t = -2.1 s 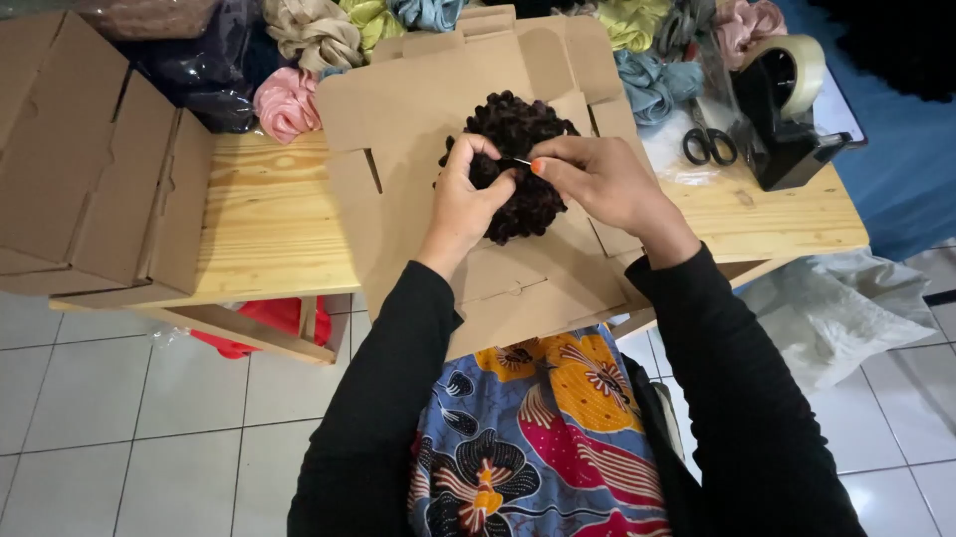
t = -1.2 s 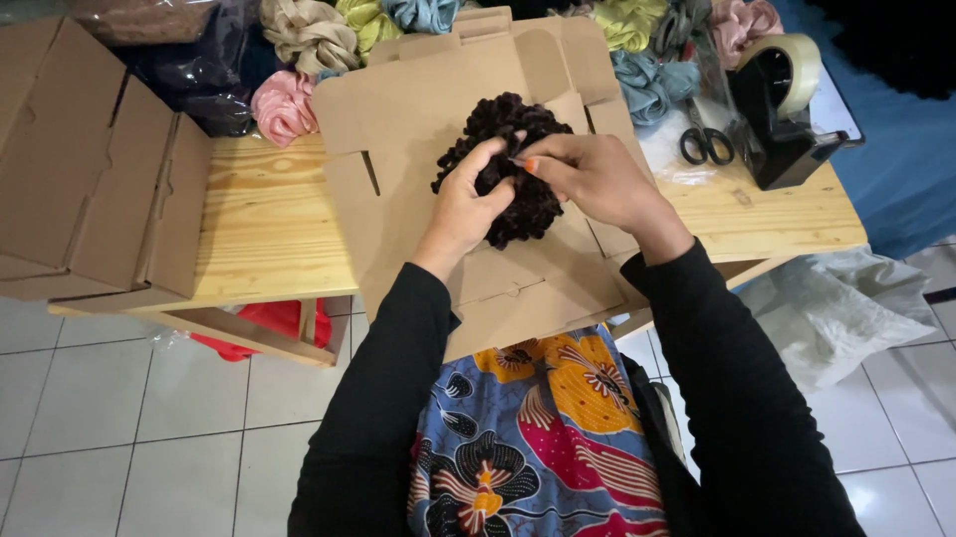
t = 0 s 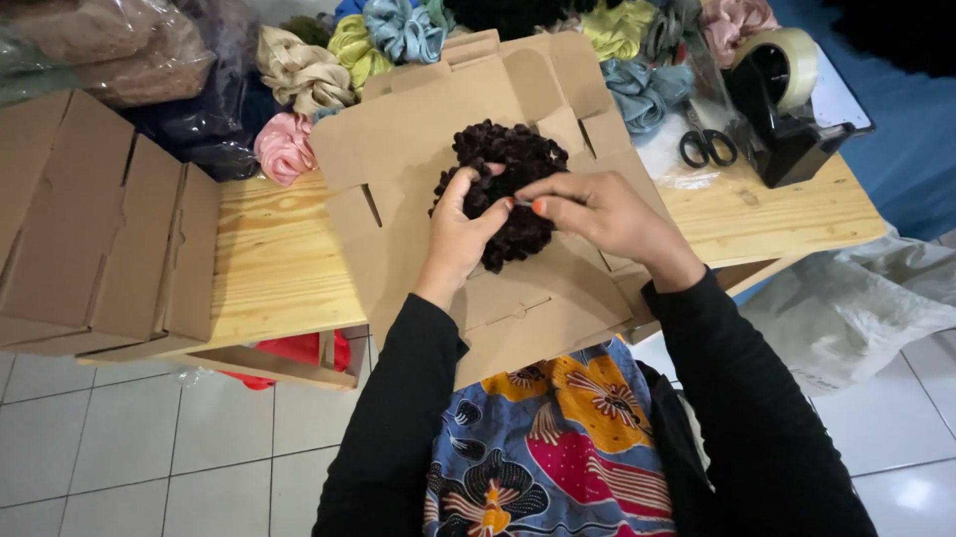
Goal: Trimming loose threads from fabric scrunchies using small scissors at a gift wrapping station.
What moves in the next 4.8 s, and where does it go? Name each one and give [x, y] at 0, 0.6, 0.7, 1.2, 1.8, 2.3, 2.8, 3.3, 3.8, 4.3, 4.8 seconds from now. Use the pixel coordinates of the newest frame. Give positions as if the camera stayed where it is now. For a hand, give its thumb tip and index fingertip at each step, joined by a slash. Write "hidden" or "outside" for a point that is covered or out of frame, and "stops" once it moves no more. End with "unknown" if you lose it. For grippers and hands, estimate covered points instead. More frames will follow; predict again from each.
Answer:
small thread snips: [526, 204] [534, 191] [532, 191] [531, 200] [510, 217] [516, 195] [525, 201] [525, 233] [521, 201] [511, 190] [534, 195]
left hand: [511, 198]/[498, 168] [503, 201]/[490, 164] [502, 202]/[490, 167] [495, 204]/[486, 184] [497, 183]/[486, 172] [510, 196]/[490, 184] [499, 199]/[487, 190] [506, 187]/[484, 167] [499, 198]/[486, 166] [504, 209]/[493, 171] [492, 206]/[483, 187]
right hand: [541, 203]/[518, 191] [546, 185]/[522, 182] [543, 185]/[519, 178] [542, 198]/[519, 169] [520, 222]/[499, 204] [527, 192]/[509, 184] [537, 202]/[517, 179] [516, 240]/[503, 209] [537, 204]/[515, 191] [526, 183]/[504, 181] [545, 193]/[523, 184]

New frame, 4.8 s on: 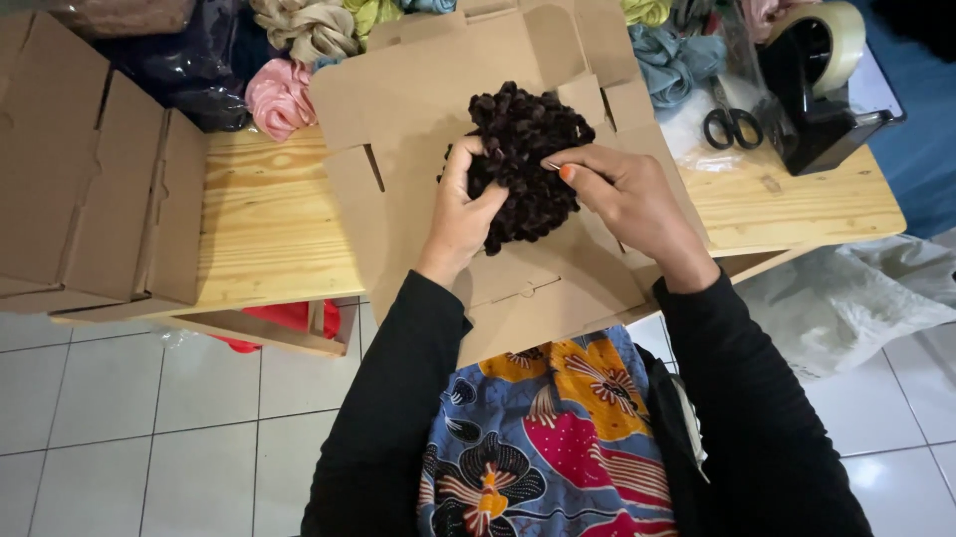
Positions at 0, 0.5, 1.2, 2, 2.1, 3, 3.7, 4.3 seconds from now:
small thread snips: [554, 166] [526, 202] [546, 173] [561, 152] [557, 159] [532, 163] [568, 169] [570, 153]
left hand: [504, 175]/[497, 153] [499, 169]/[494, 156] [514, 179]/[499, 161] [513, 181]/[498, 164] [512, 180]/[498, 164] [536, 175]/[506, 158] [528, 175]/[499, 151] [533, 186]/[508, 154]
right hand: [567, 164]/[543, 152] [535, 195]/[511, 163] [558, 170]/[533, 160] [557, 154]/[536, 127] [555, 159]/[536, 138] [544, 158]/[523, 149] [581, 166]/[559, 155] [546, 167]/[551, 118]

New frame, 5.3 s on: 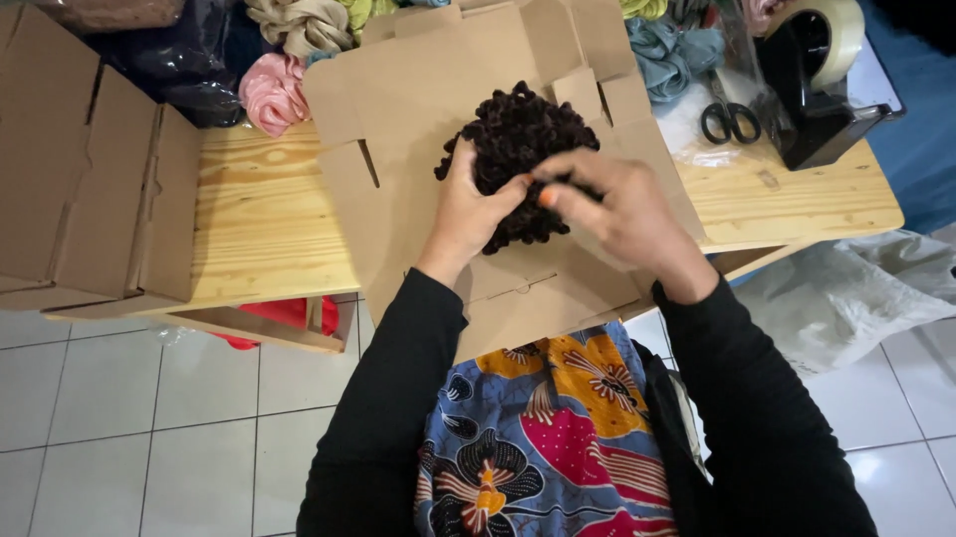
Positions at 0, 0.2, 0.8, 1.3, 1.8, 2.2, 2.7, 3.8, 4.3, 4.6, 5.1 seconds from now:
small thread snips: [559, 183] [540, 156] [551, 157] [531, 169] [547, 161] [552, 159] [544, 176] [535, 208] [536, 174] [563, 174] [563, 175]
left hand: [528, 173]/[501, 134] [536, 180]/[504, 131] [522, 172]/[497, 157] [529, 178]/[510, 160] [525, 171]/[504, 169] [525, 181]/[503, 161] [518, 176]/[514, 163] [512, 162]/[508, 162] [538, 188]/[509, 161] stops
right hand: [540, 191]/[533, 168] [552, 155]/[529, 141] [565, 155]/[542, 141] [549, 175]/[521, 156] [561, 160]/[540, 144] [562, 159]/[544, 143] [555, 171]/[533, 150] [550, 215]/[528, 191] [550, 163]/[518, 157] [573, 170]/[550, 157] [574, 169]/[549, 151]

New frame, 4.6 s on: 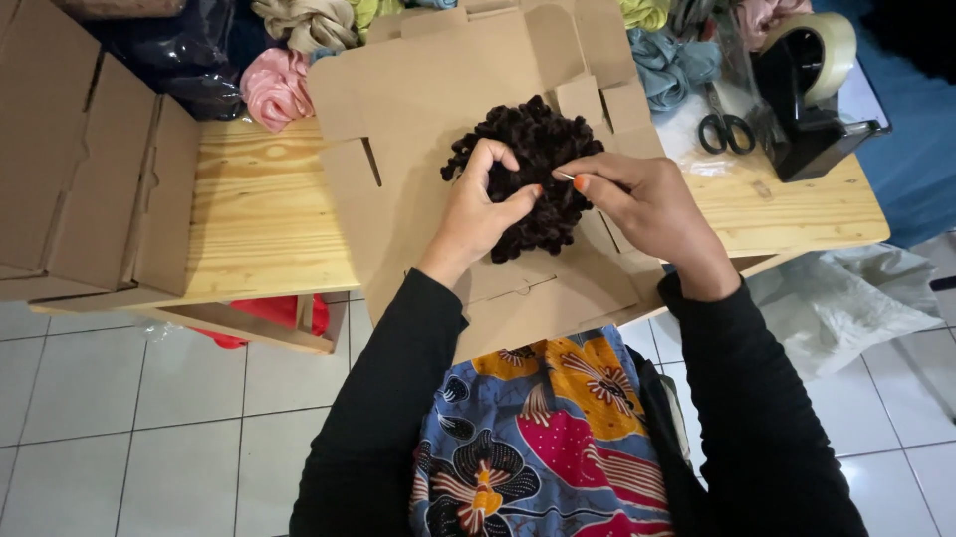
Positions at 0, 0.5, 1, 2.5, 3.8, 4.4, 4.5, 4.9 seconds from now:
small thread snips: [568, 178] [567, 179] [573, 157] [605, 205] [553, 191] [578, 187] [576, 185] [556, 201]
right hand: [578, 174]/[555, 161] [579, 173]/[554, 155] [580, 170]/[565, 146] [605, 219]/[594, 169] [568, 196]/[549, 167] [592, 196]/[569, 174] [591, 189]/[576, 158] [578, 205]/[557, 168]

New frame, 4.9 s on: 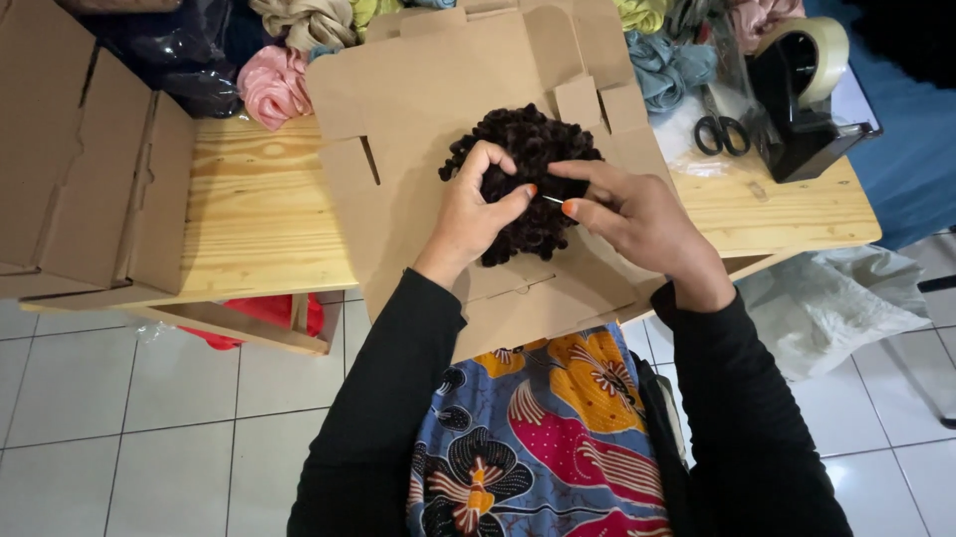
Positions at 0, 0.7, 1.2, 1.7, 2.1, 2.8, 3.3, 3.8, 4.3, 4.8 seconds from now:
small thread snips: [556, 200] [576, 215] [548, 184] [550, 195] [546, 205] [566, 173] [546, 182] [560, 185] [552, 170] [545, 166]
left hand: [530, 187]/[506, 169] [523, 189]/[506, 168] [527, 193]/[508, 172] [522, 187]/[499, 160] [519, 183]/[493, 154] [513, 195]/[518, 191] [501, 185]/[504, 201] [526, 199]/[504, 194] [517, 199]/[513, 182] [525, 197]/[509, 206]
right hand: [578, 203]/[558, 166] [595, 222]/[572, 192] [561, 184]/[539, 171] [565, 198]/[542, 172] [563, 209]/[537, 184] [578, 176]/[556, 153] [564, 186]/[540, 169] [574, 182]/[551, 172] [567, 172]/[544, 161] [564, 167]/[541, 158]

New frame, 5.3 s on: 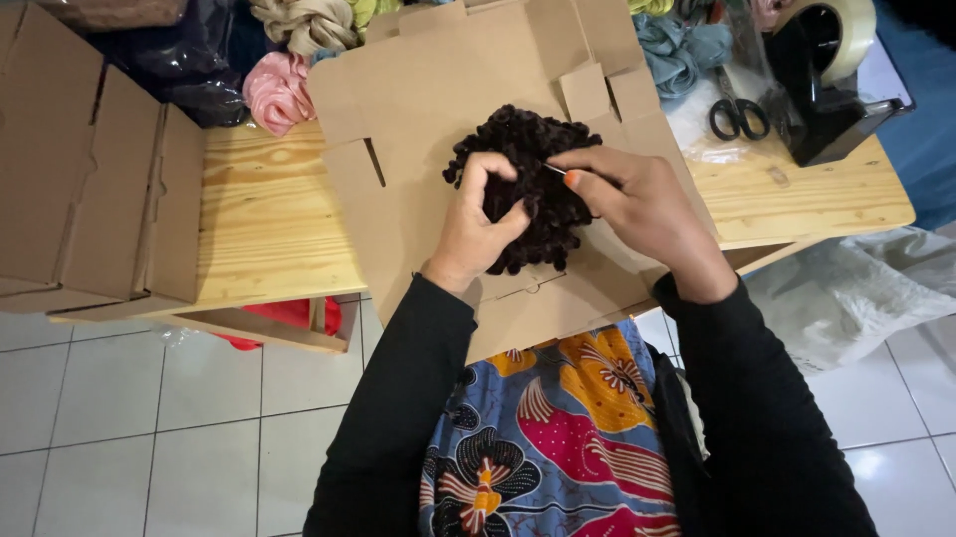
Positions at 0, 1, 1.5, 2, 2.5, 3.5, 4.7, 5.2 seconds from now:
small thread snips: [559, 170] [568, 172] [544, 173] [574, 169] [561, 179] [546, 201] [550, 206] [553, 186]
left hand: [523, 201]/[511, 172] [534, 209]/[522, 195] [503, 199]/[498, 180] [503, 201]/[518, 181] [531, 191]/[507, 192] stops
right hand: [571, 168]/[546, 155] [586, 173]/[562, 157] [560, 171]/[536, 152] [586, 172]/[567, 153] [576, 187]/[561, 139] [567, 205]/[541, 169] [567, 203]/[538, 174] [571, 185]/[542, 168]

